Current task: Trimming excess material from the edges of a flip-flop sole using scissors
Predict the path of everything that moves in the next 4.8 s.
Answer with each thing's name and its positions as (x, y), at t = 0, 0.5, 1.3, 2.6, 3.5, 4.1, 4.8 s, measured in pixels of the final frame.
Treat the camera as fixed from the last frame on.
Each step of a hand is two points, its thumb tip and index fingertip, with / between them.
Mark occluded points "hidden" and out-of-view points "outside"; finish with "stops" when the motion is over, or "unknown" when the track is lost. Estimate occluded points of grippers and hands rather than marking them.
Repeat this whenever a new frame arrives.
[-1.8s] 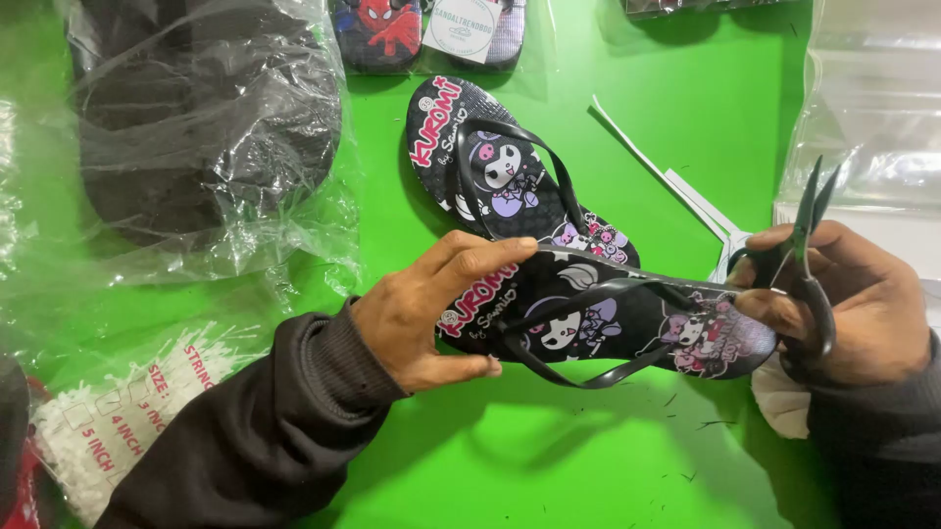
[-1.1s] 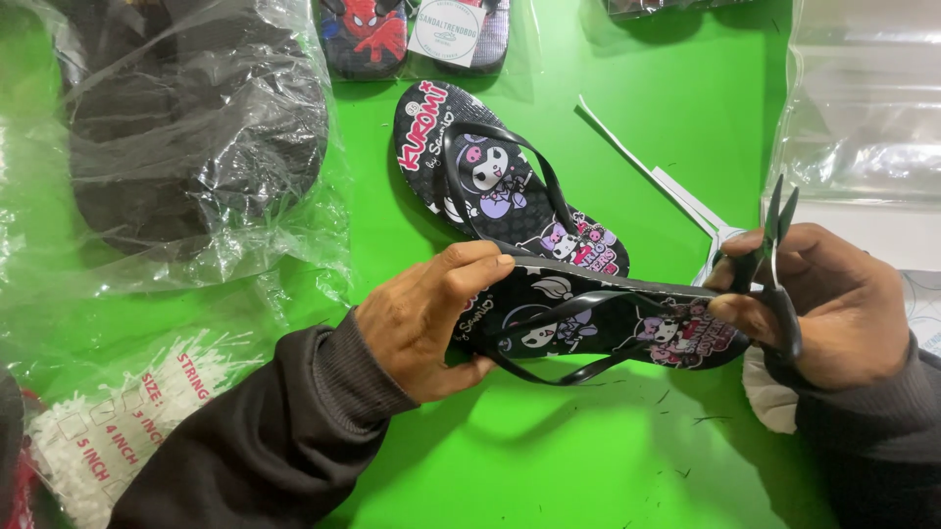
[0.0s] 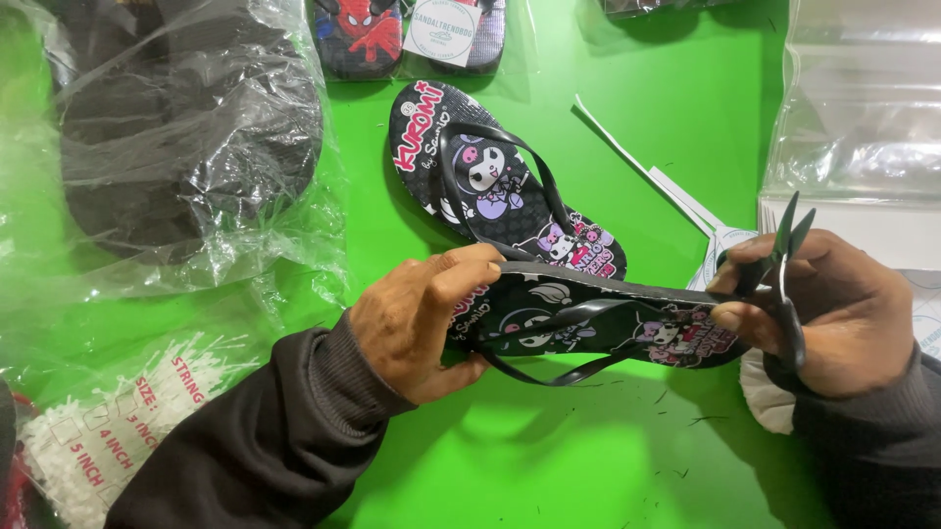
black Kuromi flip-flop: (595, 314) (594, 313) (588, 320) (588, 309) (555, 295) (553, 299) (545, 308)
black-handled scissors: (775, 281) (772, 282) (758, 304) (769, 302) (722, 316) (723, 325) (713, 341)
left hand: (482, 351)/(488, 274) (489, 342)/(514, 274) (480, 355)/(542, 286) (495, 336)/(536, 282) (476, 296)/(526, 268) (466, 296)/(528, 268) (525, 295)/(537, 292)
right hand: (717, 327)/(744, 265) (716, 323)/(742, 266) (701, 345)/(720, 282) (717, 343)/(735, 266) (748, 321)/(728, 284) (732, 331)/(724, 293) (714, 366)/(712, 309)

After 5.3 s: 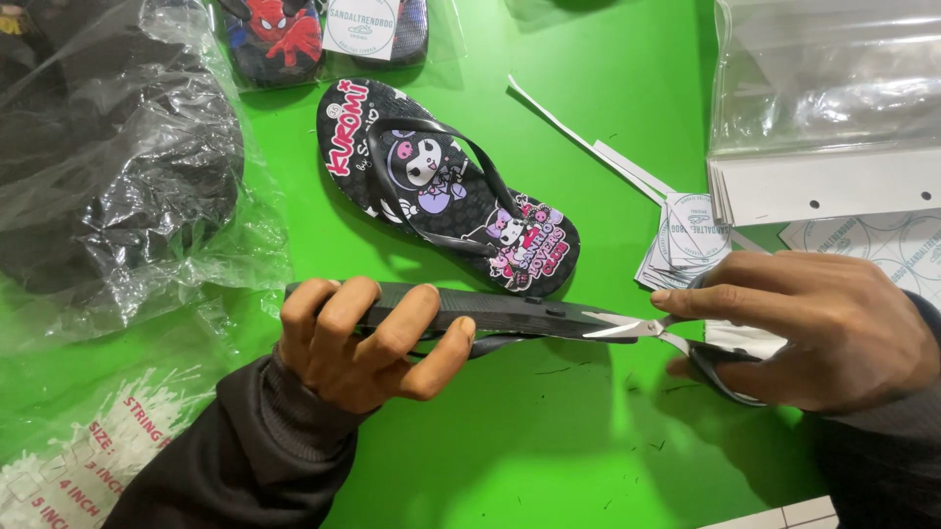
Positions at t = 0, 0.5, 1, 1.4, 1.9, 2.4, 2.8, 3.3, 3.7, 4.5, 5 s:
black-handled scissors: (665, 331) (662, 340) (661, 338) (653, 346) (650, 350) (648, 348) (644, 349) (641, 349) (641, 348) (622, 324) (633, 308)
left hand: (446, 323)/(464, 324) (435, 323)/(457, 330) (453, 342)/(454, 314) (467, 357)/(448, 299) (426, 315)/(441, 305) (423, 315)/(438, 305) (422, 317)/(440, 307) (423, 318)/(438, 309) (423, 317)/(438, 307) (456, 359)/(461, 336) (461, 368)/(438, 366)
right hand: (693, 363)/(666, 299) (688, 361)/(661, 314) (681, 373)/(661, 316) (674, 377)/(650, 321) (662, 375)/(645, 326) (664, 384)/(648, 328) (656, 381)/(640, 323) (648, 389)/(639, 330) (647, 378)/(640, 332) (611, 342)/(616, 314) (612, 341)/(626, 302)

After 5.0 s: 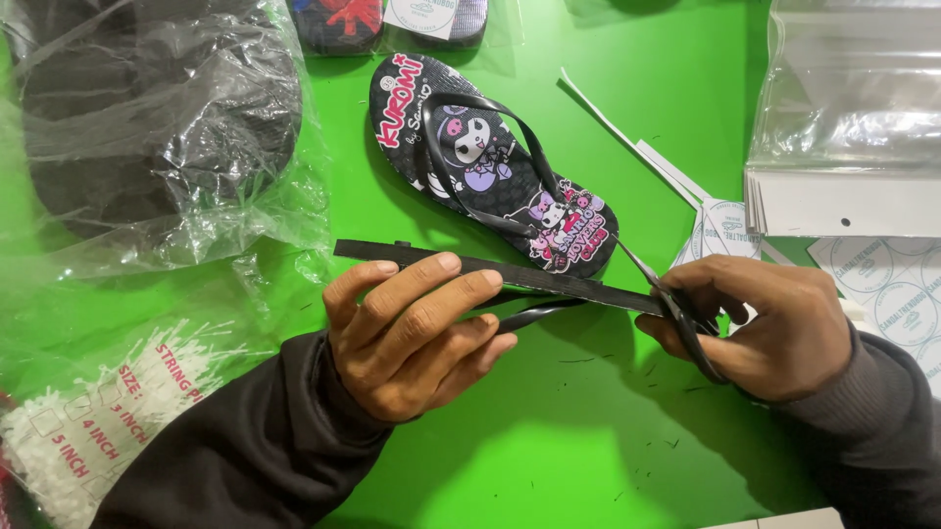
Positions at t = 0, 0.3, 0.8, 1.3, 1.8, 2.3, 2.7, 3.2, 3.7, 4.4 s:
black Kuromi flip-flop: (515, 279) (513, 274) (524, 242) (513, 255) (543, 348) (549, 343) (524, 380) (532, 397) (544, 393) (529, 402)
black-handled scissors: (669, 301) (672, 298) (694, 264) (703, 267) (657, 334) (659, 311) (600, 377) (613, 356) (610, 356) (583, 415)
left hand: (513, 337)/(486, 334) (509, 328)/(462, 330) (468, 267)/(395, 194) (466, 306)/(364, 187) (499, 341)/(470, 246) (510, 351)/(412, 208) (534, 364)/(481, 240) (516, 336)/(499, 227) (536, 381)/(528, 277) (546, 382)/(528, 275)
right hand: (645, 332)/(663, 295) (648, 325)/(665, 294) (663, 298)/(669, 269) (675, 297)/(686, 303) (633, 379)/(622, 313) (630, 363)/(633, 315) (590, 423)/(593, 381) (598, 409)/(597, 335) (596, 404)/(595, 331) (603, 418)/(571, 369)

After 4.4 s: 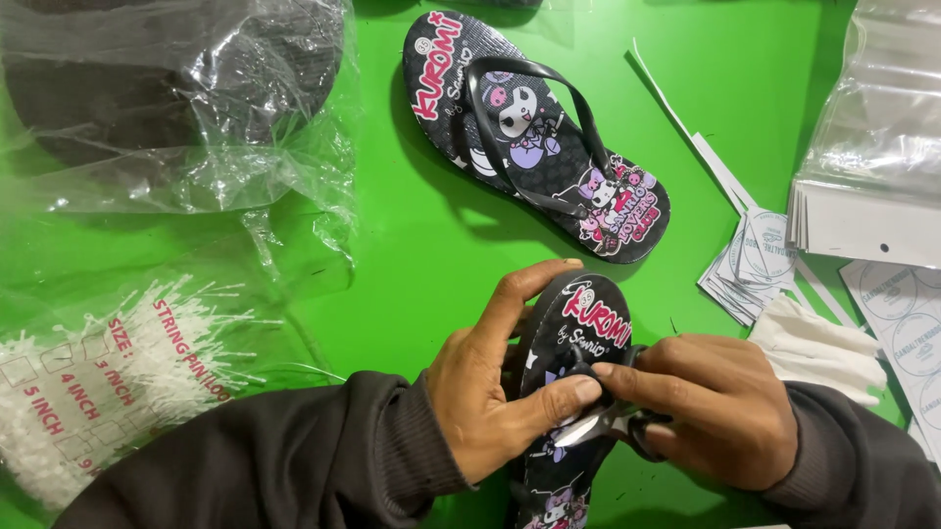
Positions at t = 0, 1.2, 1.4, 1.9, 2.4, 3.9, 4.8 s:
black-handled scissors: (615, 420) (643, 366) (638, 362) (633, 361) (631, 359) stops
left hand: (591, 386)/(576, 267) (573, 367)/(561, 263) (570, 359)/(554, 262) (565, 352)/(549, 259) stops
right hand: (637, 426)/(604, 370) (646, 386)/(653, 349) (664, 371)/(645, 339) (662, 381)/(638, 338) (657, 364)/(641, 342) stops

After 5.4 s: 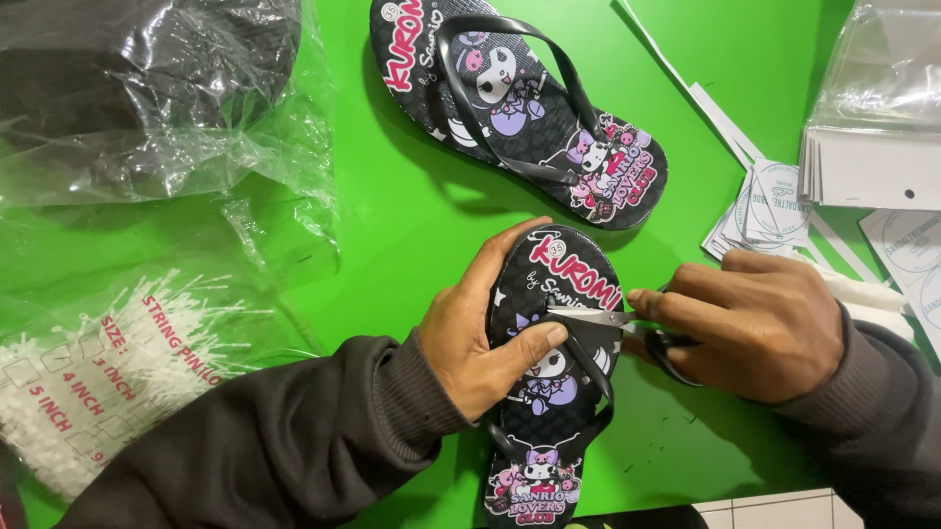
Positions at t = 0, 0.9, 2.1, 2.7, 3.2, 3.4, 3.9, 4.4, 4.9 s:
black Kuromi flip-flop: (548, 375) (542, 320) (562, 349) (587, 350) (571, 317) (569, 318) (546, 307) (548, 305) (816, 81)
black-handled scissors: (629, 322) (675, 336) (672, 288) (669, 298) (655, 289) (656, 286) (667, 300) (664, 319) outside
left hand: (558, 328)/(541, 223) (539, 288)/(511, 222) (528, 289)/(536, 242) (532, 292)/(539, 248) (500, 265)/(498, 219) (503, 265)/(501, 219) (468, 243)/(437, 201) (471, 243)/(433, 185) (545, 251)/(544, 183)
right hand: (661, 314)/(636, 302) (638, 371)/(643, 313) (647, 337)/(654, 269) (644, 321)/(659, 283) (639, 327)/(647, 282) (637, 313)/(653, 283) (637, 358)/(621, 280) (635, 379)/(616, 296) (879, 142)/(926, 86)

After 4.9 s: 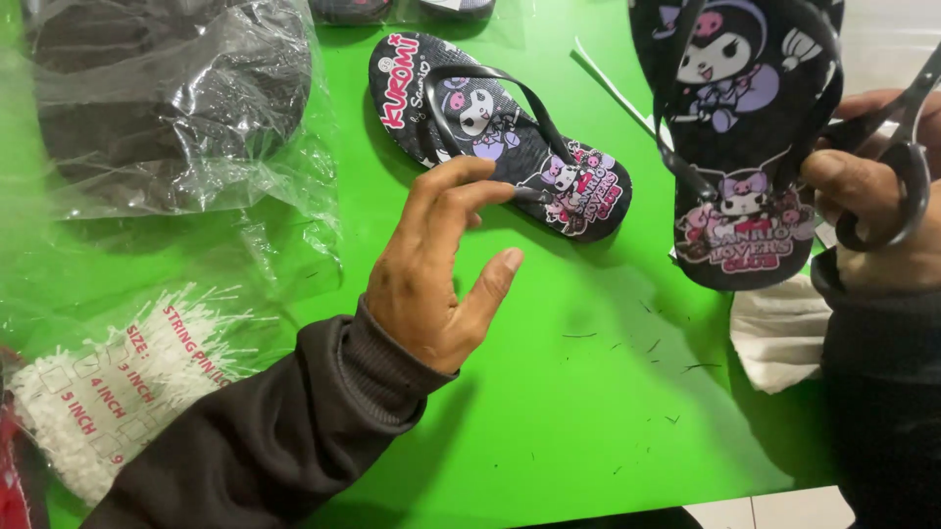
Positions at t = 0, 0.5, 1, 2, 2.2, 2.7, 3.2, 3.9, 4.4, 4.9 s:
black Kuromi flip-flop: (740, 103) (691, 113) (595, 149) (559, 146) stops
black Kuromi flip-flop: (496, 135) (499, 166) (480, 257) (523, 278) (518, 269) (472, 273) (479, 311) (439, 290) stops
black-handled scissors: (897, 135) (822, 128) (729, 160) (666, 287) (655, 320) (669, 339) (656, 359) (643, 274) (642, 260) (674, 274)
left hand: (511, 249)/(507, 192) (482, 234)/(477, 213) (470, 306)/(472, 303) (496, 365)/(512, 352) (498, 350)/(506, 341) (464, 339)/(339, 312) (469, 334)/(449, 281) (401, 308)/(412, 310) (394, 314)/(415, 319) (393, 324)/(410, 326)
right hand: (811, 154)/(846, 106) (752, 157)/(782, 126) (668, 205)/(688, 159) (628, 341)/(611, 274) (623, 376)/(603, 282) (635, 324)/(629, 293) (690, 355)/(619, 319) (625, 293)/(625, 244) (633, 269)/(633, 231) (639, 307)/(676, 243)

